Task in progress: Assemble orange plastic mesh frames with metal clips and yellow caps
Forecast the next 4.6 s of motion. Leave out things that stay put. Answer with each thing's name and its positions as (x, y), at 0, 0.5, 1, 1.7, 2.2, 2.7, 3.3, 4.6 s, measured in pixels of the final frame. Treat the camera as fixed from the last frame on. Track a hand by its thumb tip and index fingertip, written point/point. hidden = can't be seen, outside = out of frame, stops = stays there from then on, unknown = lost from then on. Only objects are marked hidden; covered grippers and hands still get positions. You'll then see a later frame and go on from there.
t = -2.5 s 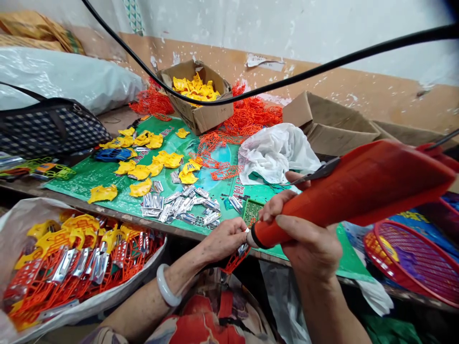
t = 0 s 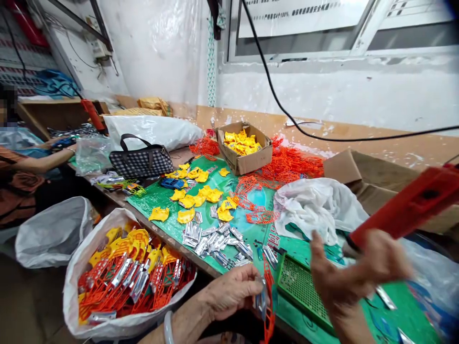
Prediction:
red electric screwdriver: (405, 208) (392, 219) stops
orange mesh frame with metal clips and teal piece: (267, 301) (251, 299) (250, 282) (259, 260) (268, 286) (271, 276) (271, 279) outside
yellow plastic cap: (224, 214) (223, 208) (264, 236) (265, 275) (295, 288) (309, 306) (307, 302) (282, 301)
left hand: (268, 295)/(263, 288) (245, 303)/(254, 274) (248, 274)/(252, 254) (258, 286)/(263, 250) (267, 299)/(285, 271) (275, 314)/(308, 300) (274, 312)/(304, 302) (277, 298)/(285, 307)
right hand: (306, 234)/(352, 221) (218, 216)/(220, 211) (269, 228)/(265, 229) (257, 283)/(260, 253) (294, 298)/(314, 262) (309, 332)/(337, 286) (303, 324)/(329, 284) (282, 296)/(272, 277)

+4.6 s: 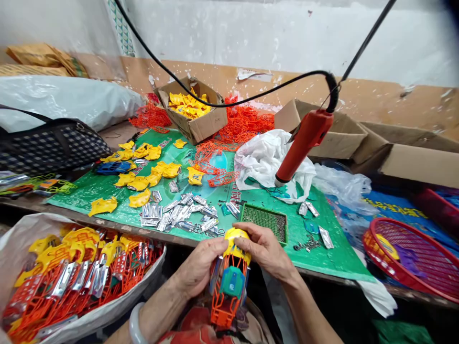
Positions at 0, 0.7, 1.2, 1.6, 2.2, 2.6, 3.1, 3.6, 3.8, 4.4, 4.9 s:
red electric screwdriver: (303, 146) (303, 146) (303, 146) (305, 140) (323, 186) (323, 190) (324, 190) (323, 192) (322, 191) (326, 207) (313, 214)
orange mesh frame with metal clips and teal piece: (230, 282) (230, 286) (242, 292) (242, 291) (244, 289) (244, 290) (244, 290) (247, 297) stops
yellow plastic cap: (236, 244) (238, 249) (246, 255) (245, 255) (246, 254) (246, 254) (246, 254) (248, 259) stops
left hand: (232, 243)/(240, 247) (243, 256)/(245, 261) (249, 257)/(254, 264) (249, 257)/(254, 263) (249, 256)/(253, 265) (249, 257)/(254, 263) (249, 257)/(254, 262) (251, 261)/(256, 269) stops
right hand: (235, 240)/(229, 229) (245, 244)/(240, 230) (307, 148)/(329, 123) (288, 148)/(294, 133) (288, 195)/(296, 193) (289, 197)/(296, 197) (290, 197)/(297, 196) (289, 199)/(297, 198) (289, 199)/(297, 196) (286, 220)/(296, 195) (271, 228)/(280, 212)

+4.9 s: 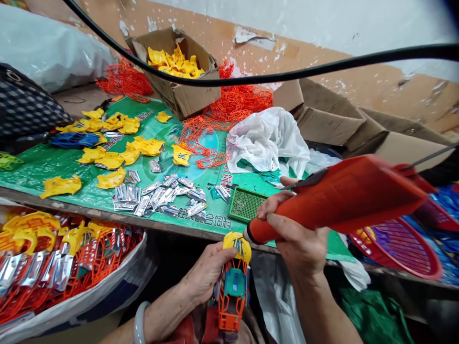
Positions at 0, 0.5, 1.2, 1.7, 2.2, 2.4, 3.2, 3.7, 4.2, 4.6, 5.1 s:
red electric screwdriver: (337, 199) (324, 198) (377, 177) (331, 177) (326, 177) (326, 177) (383, 207) (361, 215) (349, 216) (338, 220) (395, 199)
orange mesh frame with metal clips and teal piece: (234, 285) (234, 284) (234, 282) (234, 280) (235, 281) (236, 277) (239, 278) (240, 273) stops
right hand: (269, 214)/(280, 196) (256, 216)/(265, 209) (298, 188)/(318, 178) (290, 182)/(299, 180) (288, 182)/(295, 182) (287, 183)/(296, 180) (299, 219)/(317, 189) (287, 222)/(306, 195) (280, 224)/(293, 206) (272, 227)/(287, 205) (312, 204)/(334, 190)

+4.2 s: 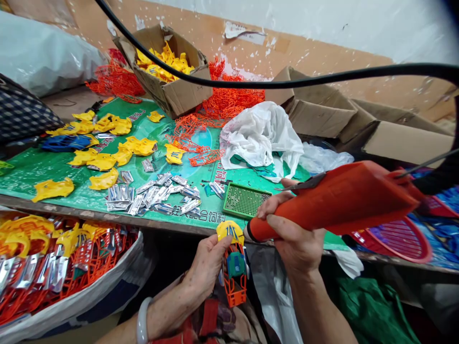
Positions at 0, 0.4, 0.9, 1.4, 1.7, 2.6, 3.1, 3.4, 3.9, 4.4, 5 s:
red electric screwdriver: (331, 203) (323, 208) (375, 183) (333, 177) (325, 179) (328, 178) (329, 178) (325, 179) (323, 178) (347, 188) (303, 199)
left hand: (236, 234)/(236, 243) (236, 236)/(234, 244) (236, 237)/(240, 245) (233, 241)/(235, 244) (232, 239)/(236, 246) (231, 242)/(232, 248) stops
right hand: (267, 215)/(279, 196) (260, 218)/(274, 197) (297, 194)/(317, 178) (286, 184)/(297, 180) (284, 185)/(291, 184) (285, 182)/(295, 180) (283, 185)/(293, 184) (281, 184)/(290, 183) (282, 184)/(289, 184) (277, 201)/(295, 181) (238, 215)/(258, 185)

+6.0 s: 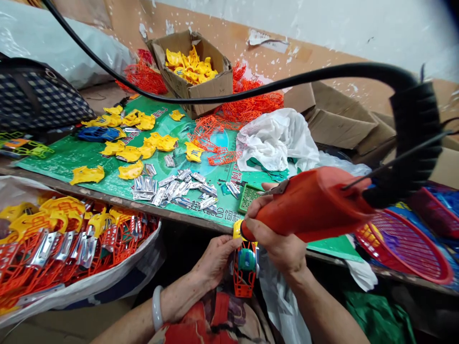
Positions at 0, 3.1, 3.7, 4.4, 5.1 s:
red electric screwdriver: (308, 206) hidden (324, 152) (400, 119) (317, 74)
orange mesh frame with metal clips and teal piece: (246, 261) (110, 242) hidden hidden hidden
yellow plastic cap: (240, 230) (107, 220) hidden hidden hidden
orange mesh frame: (222, 158) (222, 158) (222, 158) (217, 149) (220, 189)
left hand: (245, 238)/(245, 247) (124, 225)/(119, 226) (148, 201)/(142, 194) (226, 159)/(224, 157) (216, 196)/(217, 177)

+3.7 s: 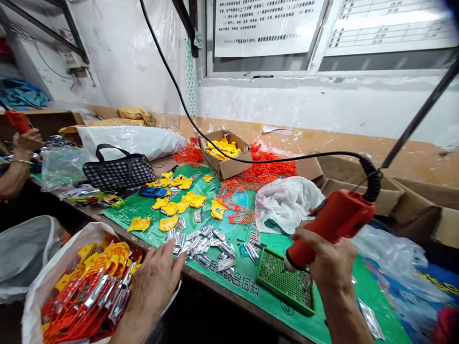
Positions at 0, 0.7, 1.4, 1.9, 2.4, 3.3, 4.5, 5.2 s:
red electric screwdriver: (330, 227) (393, 206) (311, 167) stops
orange mesh frame: (242, 217) (241, 210) (241, 249) (246, 256) (244, 258) (244, 262) (248, 267) (252, 267)
teal translucent plastic piece: hidden hidden hidden (256, 260) (252, 255) (256, 265) (258, 279) (260, 274)
left hand: (182, 253)/(179, 245) (248, 219)/(247, 217) (237, 257)/(239, 237) (246, 263)/(246, 248) (253, 267)/(253, 249) (246, 255)/(247, 251) (254, 274)/(253, 260) (251, 258)/(257, 257)
right hand: (298, 227)/(308, 222) (314, 235)/(339, 224) (266, 223)/(269, 219) (261, 265)/(248, 247) (249, 260)/(243, 245) (258, 273)/(254, 258) (257, 292)/(249, 268) (258, 284)/(262, 270)

